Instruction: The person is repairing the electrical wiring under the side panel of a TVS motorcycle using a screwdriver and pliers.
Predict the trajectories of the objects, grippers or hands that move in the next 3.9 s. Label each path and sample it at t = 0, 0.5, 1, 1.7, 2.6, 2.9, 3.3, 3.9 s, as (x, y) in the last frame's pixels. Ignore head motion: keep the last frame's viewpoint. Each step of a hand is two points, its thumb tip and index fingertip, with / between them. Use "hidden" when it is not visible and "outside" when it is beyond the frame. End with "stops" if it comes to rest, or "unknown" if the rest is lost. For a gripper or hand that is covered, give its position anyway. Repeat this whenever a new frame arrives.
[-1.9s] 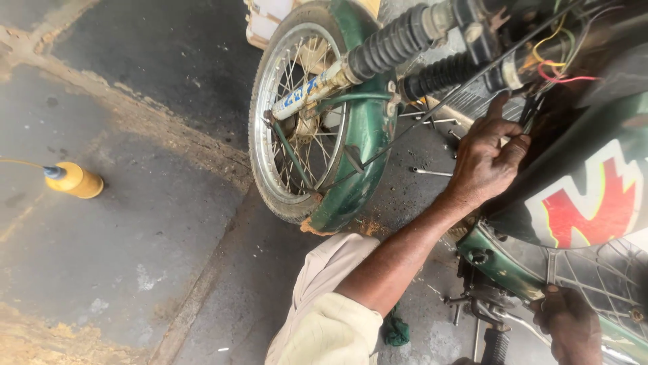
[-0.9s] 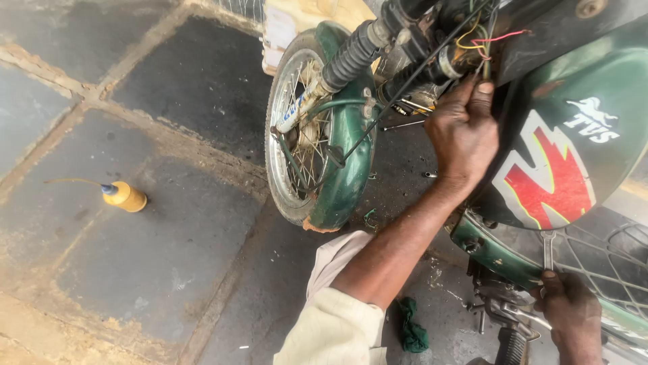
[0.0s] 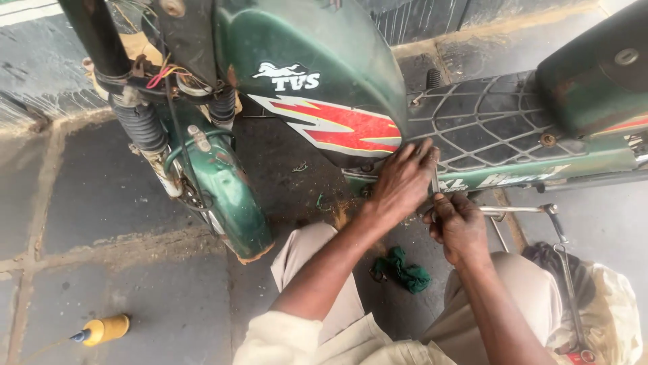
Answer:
steel spanner: (435, 185) (426, 182) (430, 129) (449, 178) (467, 151) (415, 115) (505, 172) (549, 165)
left hand: (417, 173)/(433, 144) (418, 172)/(437, 147) (429, 169)/(443, 151) (431, 163)/(438, 148) (430, 164)/(433, 148) (432, 158)/(428, 145) (433, 160)/(443, 146) (452, 163)/(431, 153)
right hand: (439, 196)/(433, 202) (420, 193)/(415, 196) (437, 105)/(425, 93) (450, 204)/(443, 208) (492, 136)/(493, 138) (423, 95)/(412, 73) (526, 189)/(529, 182) (535, 184)/(525, 183)

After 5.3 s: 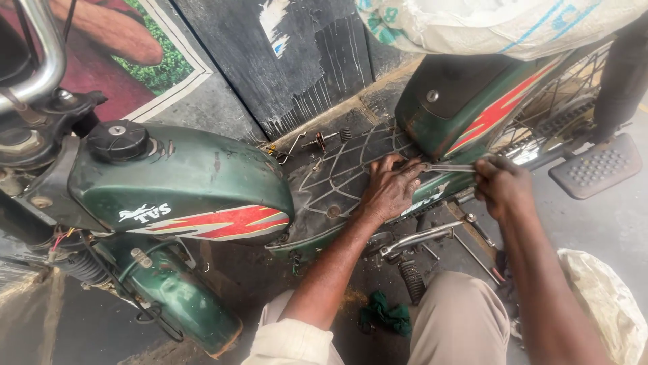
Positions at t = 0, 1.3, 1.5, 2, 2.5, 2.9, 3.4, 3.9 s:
steel spanner: (451, 167) (458, 177) (441, 197) (454, 168) (458, 178) (428, 201) (456, 172) (431, 196)
right hand: (477, 160)/(474, 163) (488, 179)/(480, 178) (455, 211)/(451, 206) (481, 162)/(480, 161) (487, 180)/(483, 179) (430, 220)/(425, 217) (481, 168)/(476, 169) (443, 214)/(441, 210)

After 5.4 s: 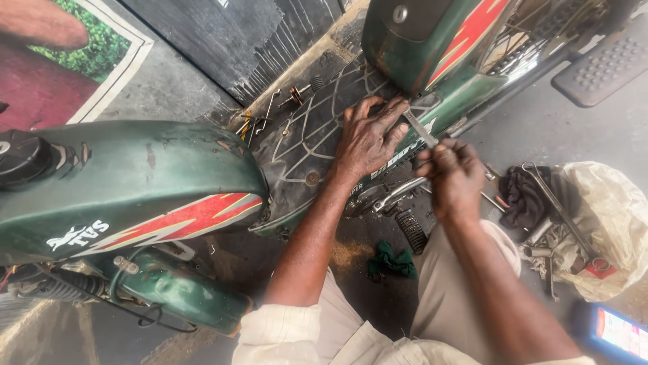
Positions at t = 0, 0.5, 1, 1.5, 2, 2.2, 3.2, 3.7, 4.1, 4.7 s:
steel spanner: (420, 130) (438, 96) (503, 143) (516, 161) (538, 177) (541, 190) (581, 180) (491, 117) (487, 105) outside
left hand: (407, 124)/(407, 101) (405, 121)/(405, 99) (405, 105)/(403, 103) (399, 112)/(388, 95) (390, 111)/(382, 92) (391, 112)/(379, 93) (401, 96)/(384, 85) (405, 92)/(388, 80) (409, 83)/(394, 79) (407, 84)/(406, 81)
right hand: (442, 144)/(440, 140) (479, 86)/(472, 85) (544, 145)/(543, 141) (561, 171)/(559, 166) (582, 187)/(580, 182) (582, 201)/(580, 196) (620, 202)/(623, 192) (485, 153)/(476, 155) (478, 147)/(468, 143) (61, 236)/(77, 209)

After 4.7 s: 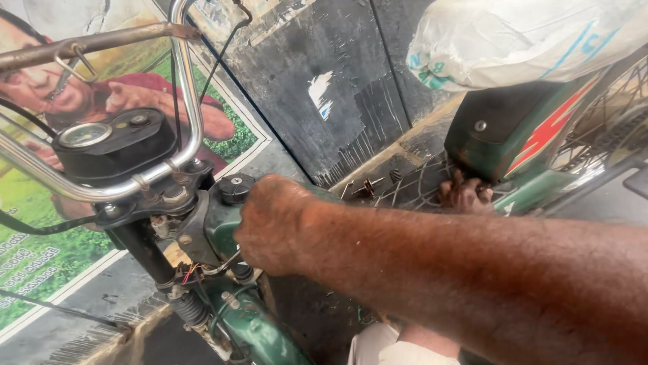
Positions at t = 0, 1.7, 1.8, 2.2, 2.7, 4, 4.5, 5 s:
steel spanner: (223, 266) hidden hidden (517, 237) (519, 242) (432, 204) hidden hidden
left hand: (488, 190)/(487, 188) (496, 164)/(495, 169) (476, 157)/(474, 161) (504, 165)/(506, 170) (482, 184)/(481, 182) (408, 247)/(413, 234) (405, 239)/(404, 235) (419, 284)/(421, 280)
right hand: (282, 256)/(289, 241) (545, 185)/(539, 183) (507, 184)/(506, 184) (521, 265)/(513, 264) (520, 263)/(510, 257) (443, 182)/(440, 177) (429, 228)/(424, 222) (419, 238)/(419, 232)

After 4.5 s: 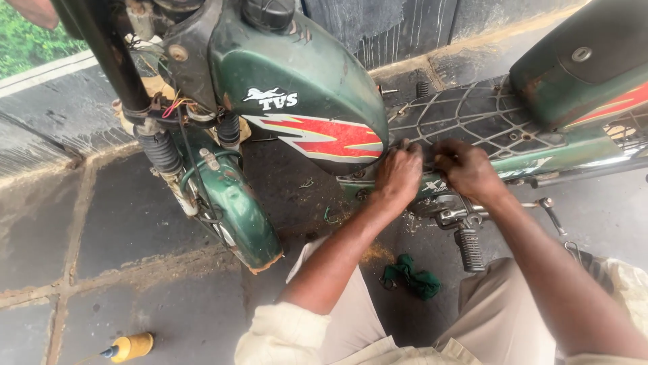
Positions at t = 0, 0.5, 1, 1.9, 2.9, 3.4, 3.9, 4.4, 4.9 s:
long green side panel: (506, 169) (506, 169) (506, 169) (506, 169) (495, 174) (529, 257) (486, 324) (446, 320) (448, 318)
rusty bolt with washer: hidden (402, 225) (395, 229) (383, 236) hidden hidden hidden hidden hidden
left hand: (409, 160)/(410, 156) (400, 207)/(403, 203) (394, 181)/(403, 185) (384, 217)/(387, 215) (371, 200)/(368, 192) (387, 283)/(379, 282) (380, 299)/(370, 303) (352, 286)/(356, 287) (439, 297)/(447, 280)
right hand: (442, 157)/(437, 150) (424, 164)/(425, 158) (418, 161)/(418, 159) (407, 289)/(412, 288) unknown

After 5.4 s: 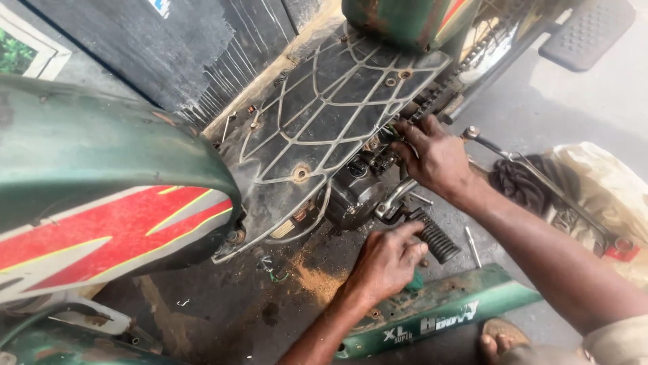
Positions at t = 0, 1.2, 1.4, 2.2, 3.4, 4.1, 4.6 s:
sleeved wire bundle with red lead: hidden (335, 150) (331, 151) (356, 152) (396, 127) (399, 125) (412, 116)
left hand: (424, 248)/(421, 233) (412, 138)/(376, 108) (425, 138)/(383, 103) (411, 142)/(399, 120) (357, 143)/(349, 145) (368, 142)/(365, 142) (370, 139)/(374, 142)
right hand: (394, 147)/(399, 121) (428, 107)/(416, 99) (424, 108)/(412, 100) (423, 108)/(409, 96) (423, 105)/(418, 94) (406, 137)/(398, 125) (401, 144)/(388, 125)

